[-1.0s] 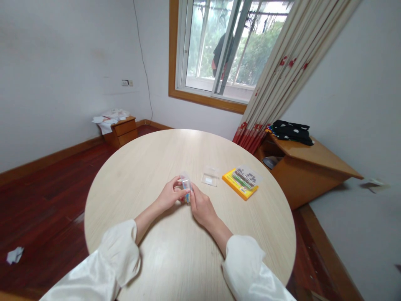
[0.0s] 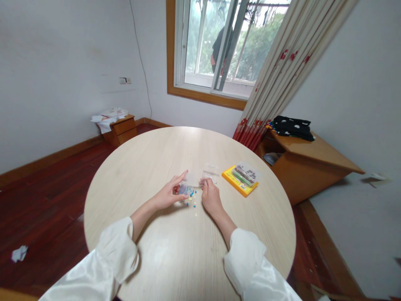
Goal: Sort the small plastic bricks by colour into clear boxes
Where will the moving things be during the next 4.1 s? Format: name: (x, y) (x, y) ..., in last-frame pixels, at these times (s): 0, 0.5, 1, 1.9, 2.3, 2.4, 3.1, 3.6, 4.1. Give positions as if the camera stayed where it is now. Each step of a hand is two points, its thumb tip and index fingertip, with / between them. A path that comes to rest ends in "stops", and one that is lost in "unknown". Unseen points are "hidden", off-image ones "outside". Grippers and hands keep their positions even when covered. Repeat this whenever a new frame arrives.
clear plastic hinged box: (186, 187) (186, 191) (175, 175) (173, 174) (173, 172) stops
clear plastic hinged box: (245, 173) (245, 173) (245, 173) (245, 173) (245, 173) (245, 173) (247, 173) (239, 169) (189, 184)
left hand: (188, 197)/(189, 172) (188, 204)/(193, 177) (182, 183)/(176, 168) (172, 179)/(161, 164) (169, 178)/(160, 164) (168, 178)/(161, 164) (170, 178)/(166, 167) (168, 174)/(169, 171) (189, 192)/(192, 182)
right hand: (205, 183)/(200, 182) (206, 182)/(200, 179) (203, 182)/(202, 173) (203, 184)/(200, 175) (219, 178)/(214, 172) (230, 175)/(227, 168) (243, 175)/(253, 170) (234, 171)/(245, 169) (190, 190)/(197, 184)

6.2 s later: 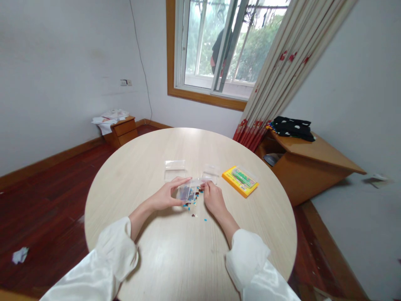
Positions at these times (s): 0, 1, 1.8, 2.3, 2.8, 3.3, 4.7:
clear plastic hinged box: (189, 191) (162, 172) (148, 172) stops
clear plastic hinged box: (242, 178) (242, 178) (242, 177) (247, 170) (186, 185) (181, 186) (185, 190)
left hand: (186, 204)/(192, 179) (162, 175)/(151, 154) (150, 176)/(140, 173) (138, 167)/(133, 167) (186, 190)/(188, 180) (189, 190)/(185, 181) (187, 202)/(188, 175)
right hand: (206, 184)/(200, 187) (215, 179)/(214, 168) (241, 181)/(249, 174) (243, 172)/(253, 168) (187, 192)/(187, 178) (187, 193)/(182, 182) (201, 187)/(196, 189)

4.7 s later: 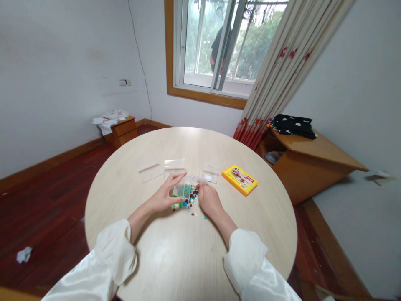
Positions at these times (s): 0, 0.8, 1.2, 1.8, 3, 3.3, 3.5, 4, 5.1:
clear plastic hinged box: (184, 189) (167, 172) (121, 166) (129, 175) (148, 168) stops
yellow hinged case: (239, 180) (239, 180) (239, 180) (238, 178) (242, 173) (245, 171) (253, 171) (266, 162) (199, 174)
left hand: (186, 200)/(188, 174) (172, 182)/(159, 163) (132, 176)/(118, 181) (131, 184)/(122, 188) (145, 172)/(146, 169) (142, 173)/(143, 172) (141, 174)/(143, 172) (149, 173)/(150, 173) (174, 185)/(174, 183)
right hand: (201, 186)/(196, 188) (202, 183)/(201, 172) (230, 177)/(236, 166) (235, 185)/(245, 174) (254, 177)/(252, 176) (256, 178)/(252, 182) (261, 176)/(258, 182) (275, 172)/(269, 177) (216, 176)/(210, 177)

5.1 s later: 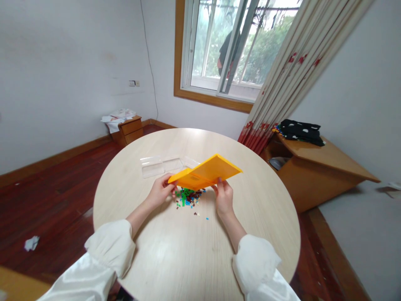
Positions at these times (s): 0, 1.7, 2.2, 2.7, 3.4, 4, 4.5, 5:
small clear box with white label: (214, 176) (214, 176) (214, 176) (214, 176) (217, 175) (222, 174) stops
yellow hinged case: (204, 174) (258, 180) (253, 181) (248, 183) stops
left hand: (178, 183)/(178, 182) (170, 178)/(170, 182) (170, 177)/(169, 182) (169, 177)/(169, 181) (177, 179)/(183, 177) (183, 181)/(189, 179) (174, 176)/(177, 167) (174, 175)/(175, 169)
right hand: (220, 177)/(214, 178) (270, 179)/(267, 186) unknown

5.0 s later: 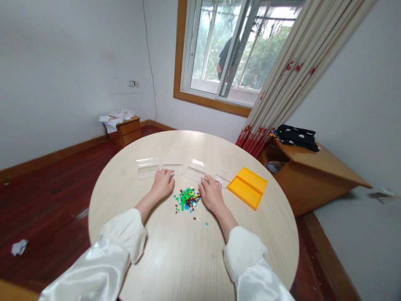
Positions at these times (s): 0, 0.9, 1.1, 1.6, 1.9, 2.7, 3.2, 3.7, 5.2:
left hand: (172, 179)/(174, 172) (176, 183)/(179, 176) (177, 184)/(180, 176) (176, 181)/(178, 175) (173, 177)/(176, 175) (183, 194)/(186, 184) (185, 209)/(191, 191) (187, 201)/(192, 191) (178, 205)/(181, 204)
right hand: (201, 185)/(200, 179) (214, 187)/(209, 179) (213, 187)/(208, 179) (219, 185)/(214, 178) (233, 192)/(230, 186) (226, 191)/(222, 189) (210, 201)/(204, 201) (197, 202)/(193, 192) (208, 218)/(206, 221)

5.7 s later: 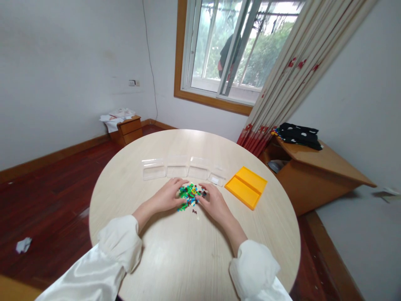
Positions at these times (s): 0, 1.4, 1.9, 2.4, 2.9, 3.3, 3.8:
left hand: (185, 202)/(189, 185) (187, 192)/(191, 191) (185, 188)/(189, 187) (180, 189)/(183, 186) (173, 198)/(176, 196) (177, 195)/(180, 195) (178, 201)/(178, 194)
right hand: (197, 198)/(197, 186) (195, 195)/(190, 194) (198, 192)/(192, 188) (206, 194)/(200, 194) (210, 198)/(204, 200) (204, 197)/(196, 197) (199, 198)/(196, 196)

